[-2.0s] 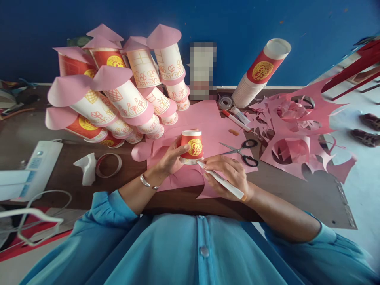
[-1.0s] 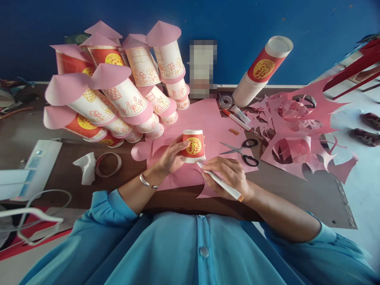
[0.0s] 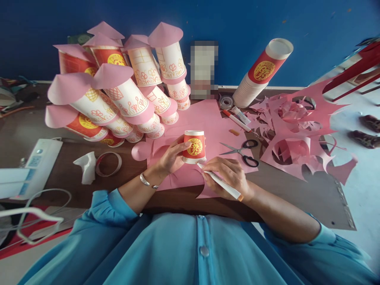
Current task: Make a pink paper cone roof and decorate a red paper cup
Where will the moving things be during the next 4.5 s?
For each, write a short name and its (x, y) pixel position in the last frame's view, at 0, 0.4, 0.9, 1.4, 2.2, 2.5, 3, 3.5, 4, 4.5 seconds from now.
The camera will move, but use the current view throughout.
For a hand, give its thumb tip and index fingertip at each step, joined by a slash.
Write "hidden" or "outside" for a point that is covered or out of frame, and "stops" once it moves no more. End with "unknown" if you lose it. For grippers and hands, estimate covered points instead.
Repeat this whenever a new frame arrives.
left hand: (191, 142)/(200, 136) (192, 142)/(199, 137) (191, 142)/(199, 136) (193, 143)/(198, 134) (194, 145)/(200, 138) (193, 144)/(199, 139) (193, 144)/(198, 140) (196, 146)/(200, 139) (197, 147)/(201, 139) (193, 144)/(198, 139)

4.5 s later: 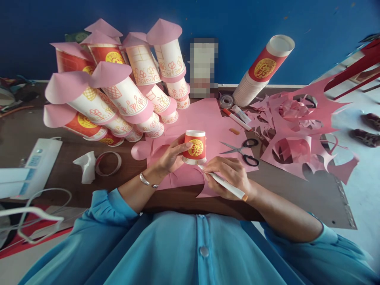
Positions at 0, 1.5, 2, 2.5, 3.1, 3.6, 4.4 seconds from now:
red paper cup with gold emblem: (195, 146) (193, 144) (191, 143) (190, 144) (189, 144) (193, 149) (202, 142)
white marker with orange end: (224, 183) (225, 182) (224, 182) (223, 181) (227, 162) (219, 153) (228, 150)
left hand: (193, 143)/(197, 139) (189, 139)/(197, 135) (186, 136)/(200, 135) unknown
right hand: (208, 172)/(204, 175) (208, 171)/(205, 171) (207, 170)/(204, 171) (207, 171)/(204, 170) (212, 159)/(207, 150) (196, 168)/(207, 137) (200, 163)/(223, 131)

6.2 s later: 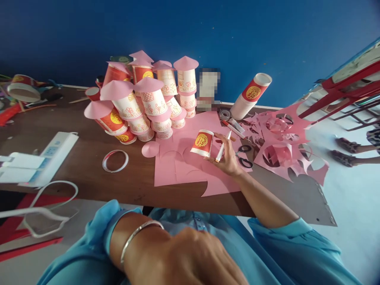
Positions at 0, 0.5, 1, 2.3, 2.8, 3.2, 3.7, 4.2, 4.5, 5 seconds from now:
white marker with orange end: (223, 147) (225, 147) (224, 147) (226, 148) (227, 145) (241, 149) (236, 159) (234, 167) (234, 165) (230, 160)
crumpled white tissue: hidden (162, 170) (129, 152) (123, 155) stops
right hand: (203, 160)/(214, 135) (204, 159)/(216, 134) (204, 160)/(215, 134) (201, 164)/(218, 131) (205, 163)/(218, 132) (230, 153)/(229, 132) (224, 157)/(222, 149) (216, 158)/(218, 157) (219, 158)/(219, 156) (217, 159)/(216, 150)

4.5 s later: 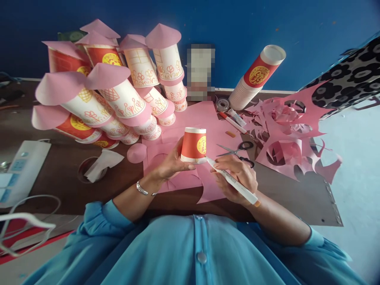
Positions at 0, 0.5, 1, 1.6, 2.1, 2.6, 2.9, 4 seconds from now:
white marker with orange end: (233, 182) (228, 174) (230, 172) (228, 186) (227, 186) (226, 185) (226, 184) (229, 181)
left hand: (197, 168)/(197, 135) (205, 170)/(200, 135) (194, 162)/(194, 133) (195, 164)/(196, 137) stops
right hand: (214, 170)/(214, 170) (212, 169)/(210, 161) (215, 168)/(215, 159) (211, 173)/(211, 177) (211, 172)/(210, 177) (210, 172)/(210, 177) (211, 171)/(210, 176) (213, 165)/(214, 171)

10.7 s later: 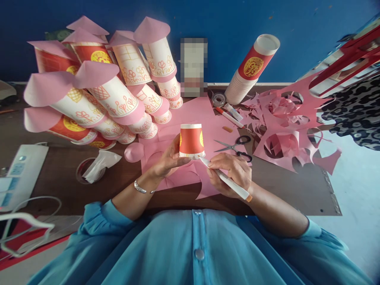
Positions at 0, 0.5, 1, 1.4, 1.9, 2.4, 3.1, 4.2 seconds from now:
left hand: (192, 160)/(193, 133) (192, 160)/(193, 135) (193, 166)/(193, 134) (194, 165)/(192, 134) (194, 166)/(193, 136) stops
right hand: (210, 165)/(210, 170) (209, 165)/(209, 171) (209, 167)/(207, 170) (206, 168)/(204, 172) (204, 168)/(203, 172) (205, 167)/(202, 173) (205, 166)/(203, 169) (206, 163)/(206, 167)

